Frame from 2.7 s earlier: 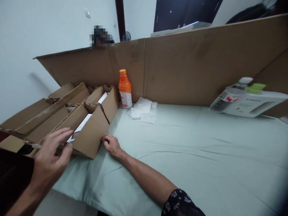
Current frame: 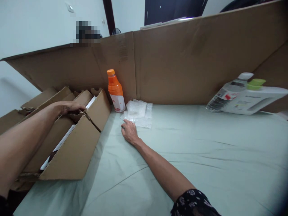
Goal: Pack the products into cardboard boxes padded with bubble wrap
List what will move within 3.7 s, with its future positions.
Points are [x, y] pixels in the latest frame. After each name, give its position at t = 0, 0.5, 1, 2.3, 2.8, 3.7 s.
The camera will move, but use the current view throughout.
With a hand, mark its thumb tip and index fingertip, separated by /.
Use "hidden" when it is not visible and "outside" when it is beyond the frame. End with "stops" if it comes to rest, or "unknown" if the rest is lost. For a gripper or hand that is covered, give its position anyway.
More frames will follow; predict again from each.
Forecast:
right hand: [122, 129]/[120, 127] [123, 129]/[120, 127] [123, 129]/[120, 127] [110, 121]/[109, 119] [91, 97]/[101, 99] [64, 110]/[62, 112]

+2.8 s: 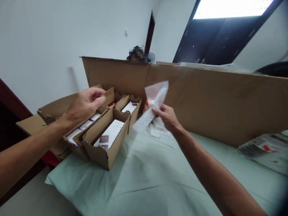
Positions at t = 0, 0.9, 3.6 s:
clear bubble wrap sheet: [151, 106] hidden [143, 126]
left hand: [107, 101]/[107, 97] [83, 159]/[86, 159] [122, 124]/[117, 115]
right hand: [150, 107]/[150, 110] [108, 106]/[106, 107] [148, 132]/[149, 124]

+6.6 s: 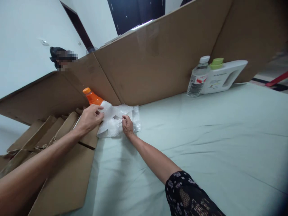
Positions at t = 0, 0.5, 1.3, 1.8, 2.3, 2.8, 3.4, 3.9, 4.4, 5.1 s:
open cardboard box holding a white product carton: [61, 177] [61, 177] [61, 177] [52, 183] outside [101, 191] [134, 155] [146, 160] [129, 155] [121, 165]
long bubble wrap strip: [133, 119] [133, 119] [133, 119] [133, 119] [133, 119] [133, 119] [133, 119] [127, 120] [168, 122] [187, 178]
small bubble wrap piece: [106, 111] [117, 121] [113, 120] stops
left hand: [102, 113]/[103, 110] [118, 126]/[117, 121] [121, 187]/[118, 169] [30, 205]/[35, 200] outside outside/[86, 192] [119, 179]/[117, 169] [122, 181]/[120, 173] [118, 179]/[115, 171] outside/[122, 207]
right hand: [123, 119]/[120, 116] [122, 121]/[120, 116] [119, 121]/[122, 112] [124, 154]/[122, 152] [134, 180]/[130, 169] [145, 196]/[135, 175] [155, 132]/[153, 132] [115, 117]/[115, 117] [173, 124]/[172, 120] [212, 207]/[204, 193]

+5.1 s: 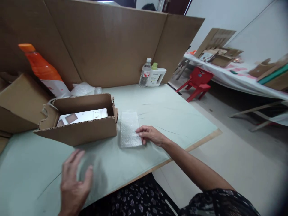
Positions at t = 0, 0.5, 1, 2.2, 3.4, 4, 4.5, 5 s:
open cardboard box holding a white product carton: [81, 121] [81, 121] [88, 110] [90, 104] stops
long bubble wrap strip: [130, 129] [125, 150] [125, 150] [111, 164] [106, 146] [108, 144] stops
clear bubble wrap sheet: [54, 105] [54, 105] [54, 105] [54, 105] [54, 105] [53, 103] outside [16, 135]
left hand: [89, 163]/[81, 150] [99, 169]/[100, 158] [80, 127]/[74, 122] [101, 172]/[106, 166] [86, 160]/[91, 154] [57, 114]/[61, 108] outside unknown
right hand: [138, 135]/[136, 133] [135, 140]/[132, 135] [110, 119]/[110, 108] [104, 154]/[98, 150] [117, 148]/[116, 152] [118, 140]/[113, 136] [119, 140]/[117, 141] [119, 140]/[117, 141]

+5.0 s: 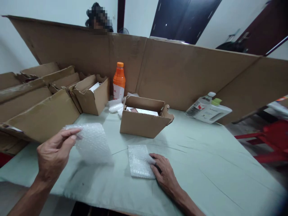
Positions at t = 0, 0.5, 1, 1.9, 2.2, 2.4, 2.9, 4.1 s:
long bubble wrap strip: [141, 161] [140, 163] [108, 150] [115, 143] [128, 156] [131, 157] [134, 167] [125, 180]
clear bubble wrap sheet: [95, 120] [105, 136] [92, 141] [74, 107] [115, 100] [112, 103] stops
right hand: [153, 164]/[150, 163] [152, 162]/[150, 163] [107, 132]/[103, 126] [127, 155]/[119, 151] [142, 174]/[134, 168] [142, 173]/[134, 167] [149, 172]/[144, 167] [133, 205]/[132, 193]

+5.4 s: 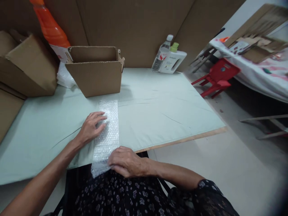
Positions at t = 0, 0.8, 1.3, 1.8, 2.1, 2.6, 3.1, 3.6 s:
long bubble wrap strip: [106, 138] [107, 125] [108, 127] [106, 127] [113, 117] [105, 124] [108, 127] [107, 124]
left hand: [103, 124]/[107, 120] [91, 140]/[90, 139] [96, 146]/[96, 147] [92, 144]/[94, 137] [92, 124]/[94, 116] [89, 172]/[95, 154] [101, 140]/[98, 129] [100, 145]/[98, 131]
right hand: [111, 166]/[109, 167] [124, 128]/[119, 120] [129, 130]/[123, 128] [112, 147]/[109, 145] [125, 119]/[124, 120] [120, 134]/[119, 135] [118, 132]/[116, 128] [112, 146]/[109, 144]

